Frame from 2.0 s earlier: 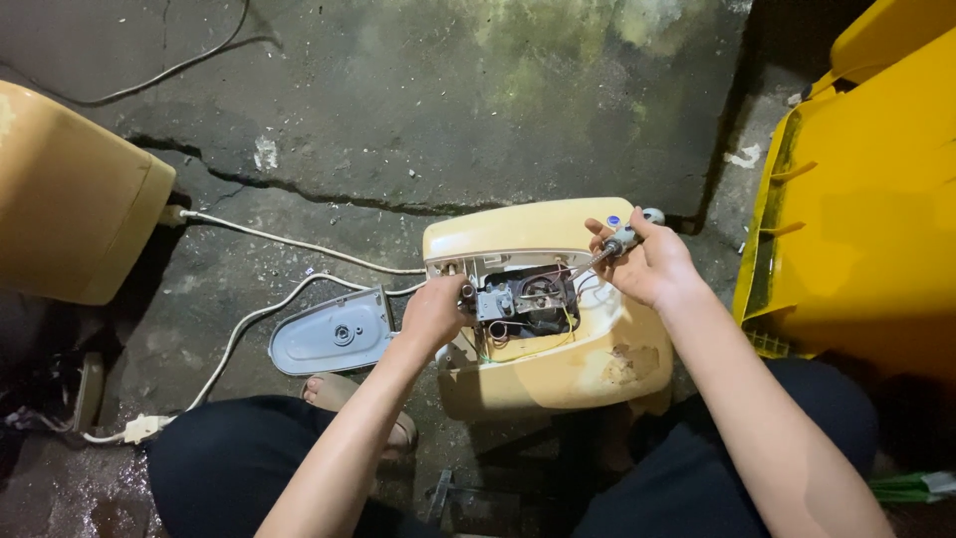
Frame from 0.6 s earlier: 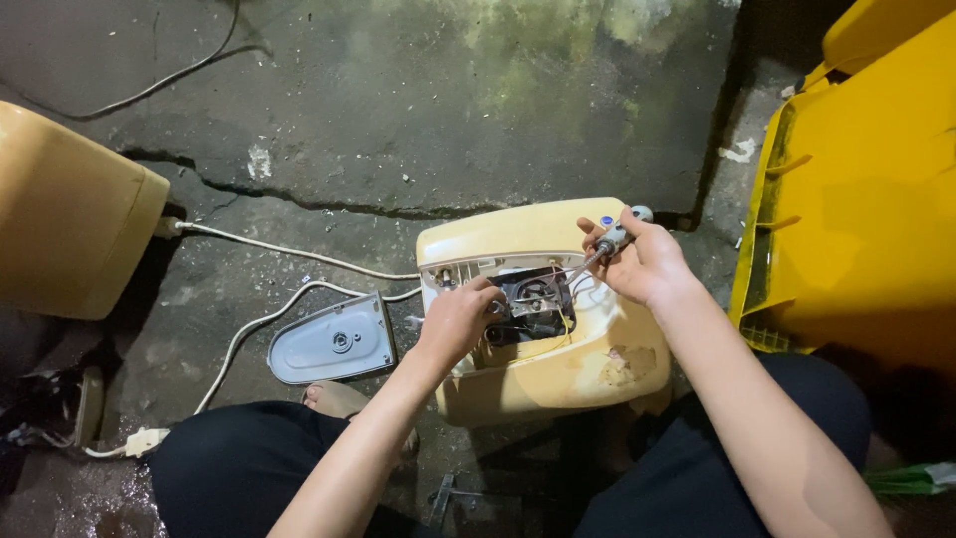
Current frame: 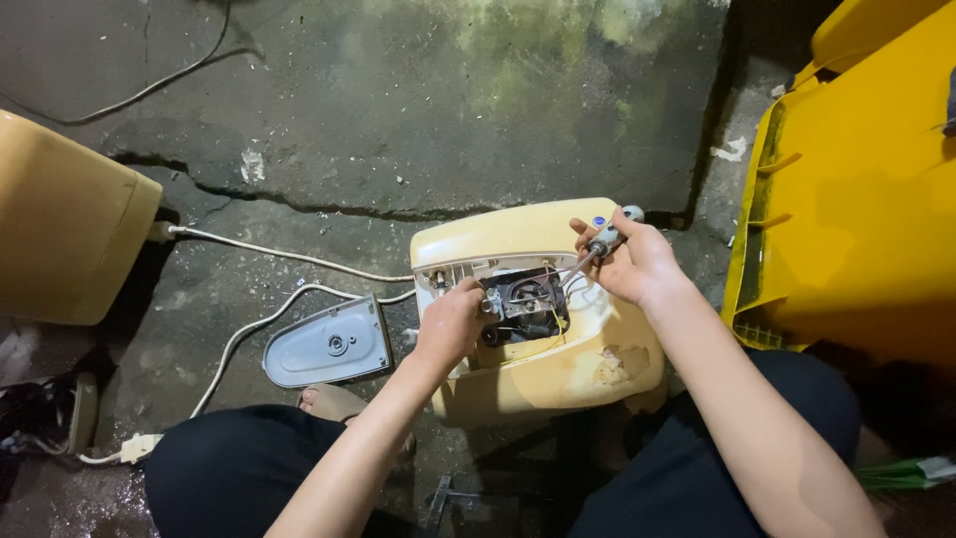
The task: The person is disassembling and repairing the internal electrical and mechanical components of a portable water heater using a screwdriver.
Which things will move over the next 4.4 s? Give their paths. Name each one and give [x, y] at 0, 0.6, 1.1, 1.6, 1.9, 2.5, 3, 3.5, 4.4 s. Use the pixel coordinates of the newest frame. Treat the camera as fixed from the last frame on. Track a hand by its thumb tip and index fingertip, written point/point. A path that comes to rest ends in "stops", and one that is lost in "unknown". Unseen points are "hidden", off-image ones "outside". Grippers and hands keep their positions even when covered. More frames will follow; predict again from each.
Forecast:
small metal wrench: [481, 309] [479, 313] [477, 309] [448, 301] [447, 302] [469, 290] [462, 292] [498, 322] [472, 313]
left hand: [487, 320]/[480, 310] [498, 323]/[488, 319] [493, 322]/[489, 316] [478, 300]/[487, 302] [475, 300]/[483, 304] [488, 295]/[480, 301] [483, 290]/[479, 306] [525, 305]/[528, 303] [494, 330]/[511, 313]

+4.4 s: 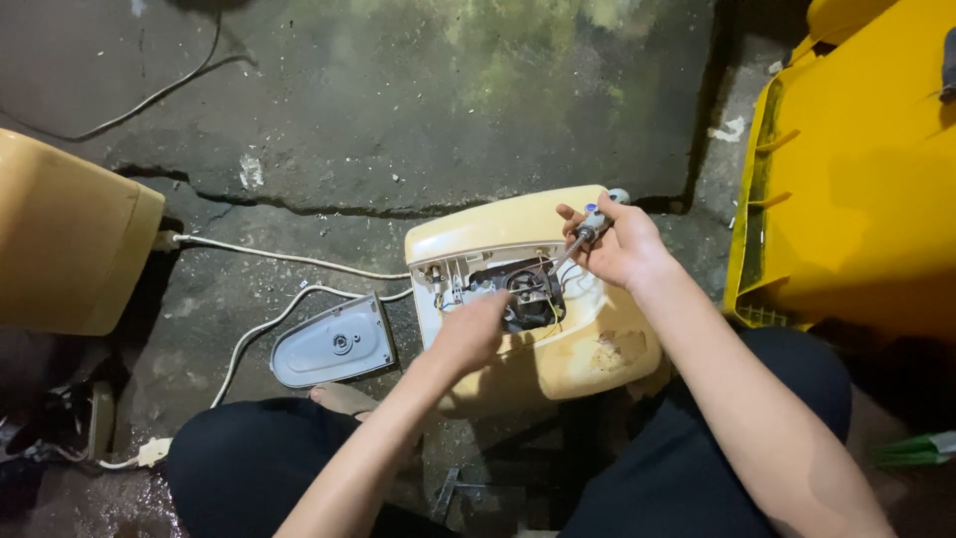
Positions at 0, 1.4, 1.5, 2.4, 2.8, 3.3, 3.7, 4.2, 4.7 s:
small metal wrench: [469, 305] [480, 289] [483, 294] [484, 296] [473, 297] [461, 292] [461, 288] [472, 289] [480, 294]
left hand: [491, 322]/[508, 305] [498, 292]/[491, 286] [496, 301]/[488, 296] [504, 299]/[486, 306] [505, 302]/[491, 301] [499, 296]/[488, 296] [500, 296]/[490, 293] [500, 302]/[497, 296] [499, 299]/[482, 298]

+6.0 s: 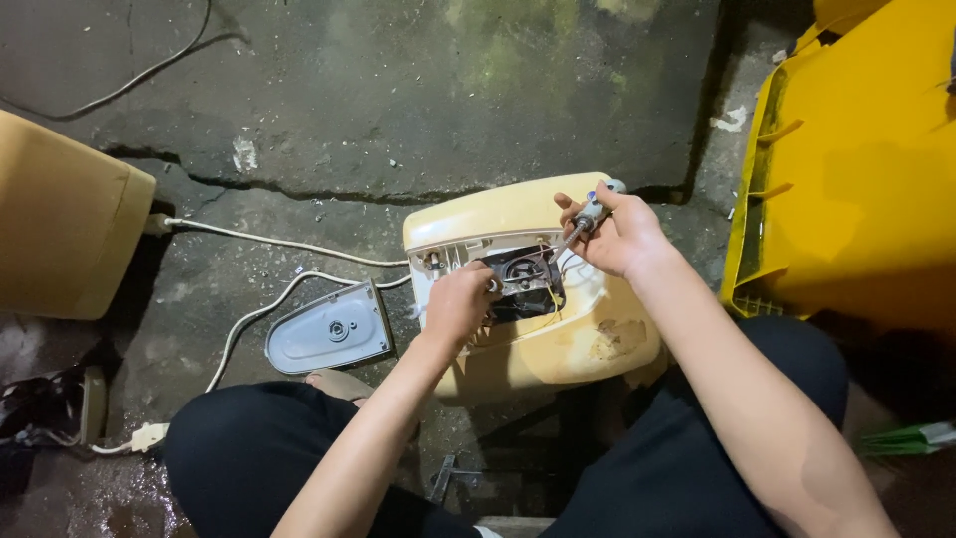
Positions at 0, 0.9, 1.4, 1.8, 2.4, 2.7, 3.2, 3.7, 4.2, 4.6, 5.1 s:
gray-handled screwdriver: [583, 223] [580, 221] [578, 222] [578, 222] [627, 193] [639, 189] [637, 188] [633, 192] [630, 192] stops
small metal wrench: [480, 291] [447, 298] [449, 304] [449, 306] [450, 305] [449, 311] [449, 309] [443, 303] [447, 306] [465, 292] [450, 308]
right hand: [605, 177]/[588, 200] [602, 177]/[587, 199] [602, 177]/[587, 201] [602, 177]/[588, 201] [654, 151]/[637, 173] [665, 152]/[646, 173] [664, 152]/[645, 173] [660, 157]/[641, 177] [656, 153]/[639, 175] stops

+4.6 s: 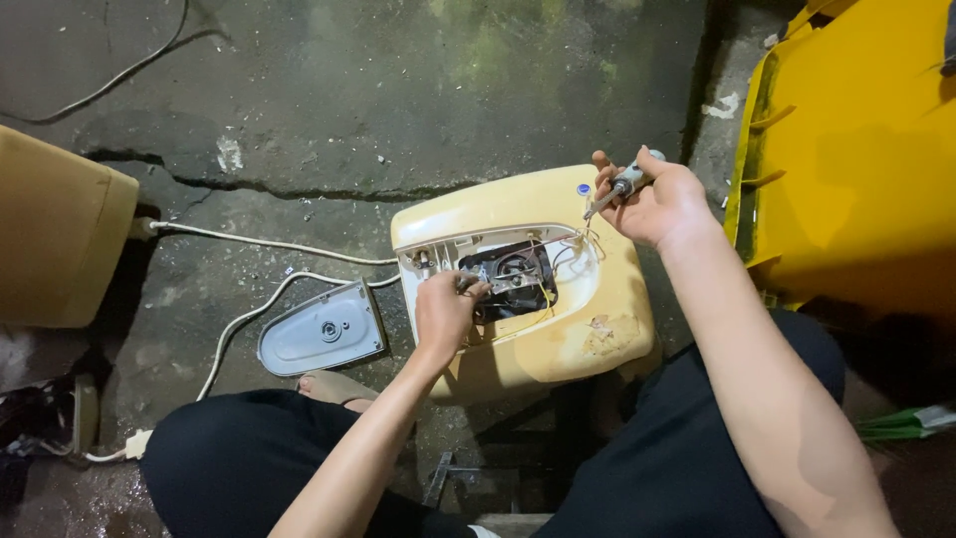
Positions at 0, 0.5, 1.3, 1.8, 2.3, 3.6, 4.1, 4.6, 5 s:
gray-handled screwdriver: [621, 185] [619, 186] [618, 187] [616, 190] [621, 187] [619, 193] [619, 193] [607, 204] [540, 213]
small metal wrench: [459, 288] [443, 304] [444, 305] [446, 321] [436, 304] [434, 298] [448, 310] [458, 283] [412, 271]
left hand: [486, 287]/[481, 284] [477, 294]/[488, 280] [483, 286]/[482, 269] [486, 299]/[485, 284] [493, 291]/[489, 270] [476, 285]/[483, 285] [477, 289]/[480, 288] [486, 281]/[476, 270] [507, 274]/[505, 260]
right hand: [647, 148]/[628, 170] [646, 147]/[630, 170] [645, 149]/[629, 172] [645, 151]/[629, 173] [646, 150]/[631, 173] [645, 156]/[629, 179] [645, 155]/[630, 177] [636, 151]/[622, 174] [576, 155]/[566, 182]

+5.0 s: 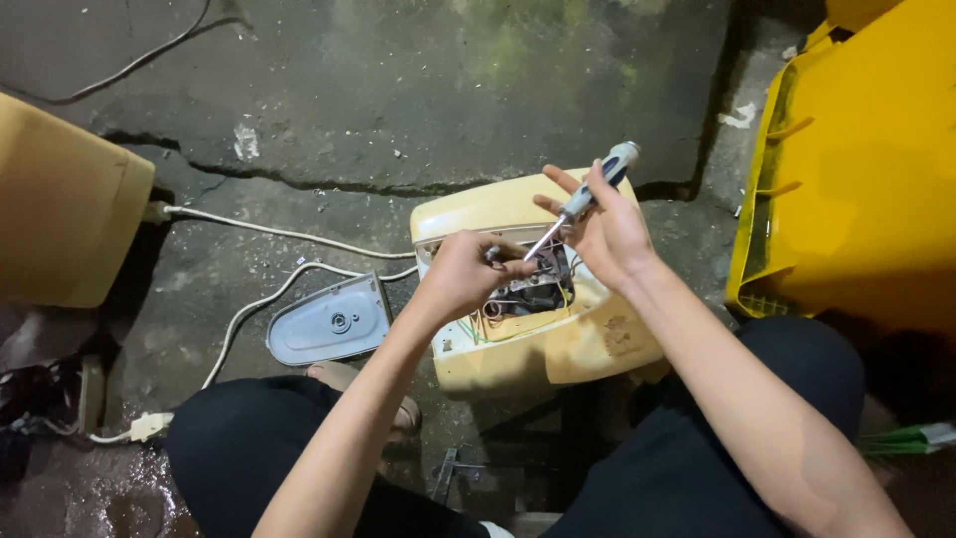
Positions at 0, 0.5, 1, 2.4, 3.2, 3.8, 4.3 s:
gray-handled screwdriver: [569, 214] [462, 245] [366, 295] [393, 325] stops
small metal wrench: [485, 263] [402, 281] [339, 343] [349, 313] stops
brown and white wire bundle: [569, 254] [573, 255] [594, 242] [572, 248] [541, 215] [526, 208] [516, 208]
left hand: [529, 275]/[525, 260] [463, 287]/[465, 285] [376, 334]/[370, 337] [385, 286]/[383, 270] [508, 242]/[516, 233] [503, 239]/[498, 224] [472, 220]/[475, 210]
right hand: [601, 158]/[589, 185] [543, 206]/[542, 214] [605, 210]/[606, 205] [592, 244]/[593, 239] [573, 185]/[572, 197] [578, 200]/[574, 205] [564, 195]/[561, 204]

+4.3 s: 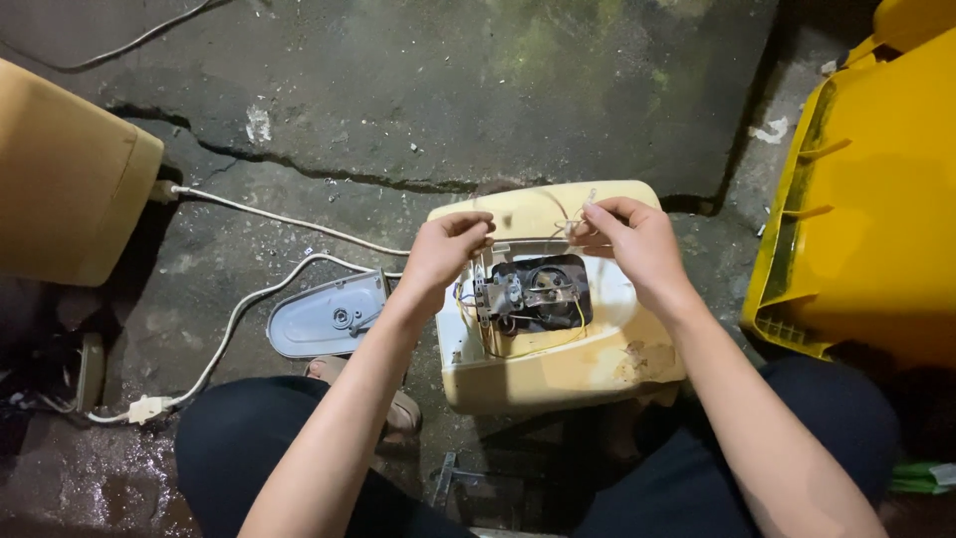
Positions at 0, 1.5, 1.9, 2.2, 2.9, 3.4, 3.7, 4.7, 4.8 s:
brown and white wire bundle: [538, 220] [535, 198] [513, 199] [502, 217] [542, 228] [581, 243] [582, 250] [550, 237] [547, 237]
left hand: [488, 227]/[491, 216] [516, 221]/[518, 223] [498, 201]/[509, 197] [488, 210]/[497, 210] [500, 222]/[511, 226] [560, 280]/[555, 249] [565, 285]/[563, 279] [531, 256]/[508, 238] [524, 252]/[515, 230]
right hand: [588, 208]/[583, 216] [571, 235]/[558, 227] [534, 271]/[517, 246] [533, 269]/[528, 247] [570, 211]/[543, 214] [596, 205]/[579, 207] [586, 205]/[570, 228] [583, 204]/[557, 219] [573, 215]/[560, 215]

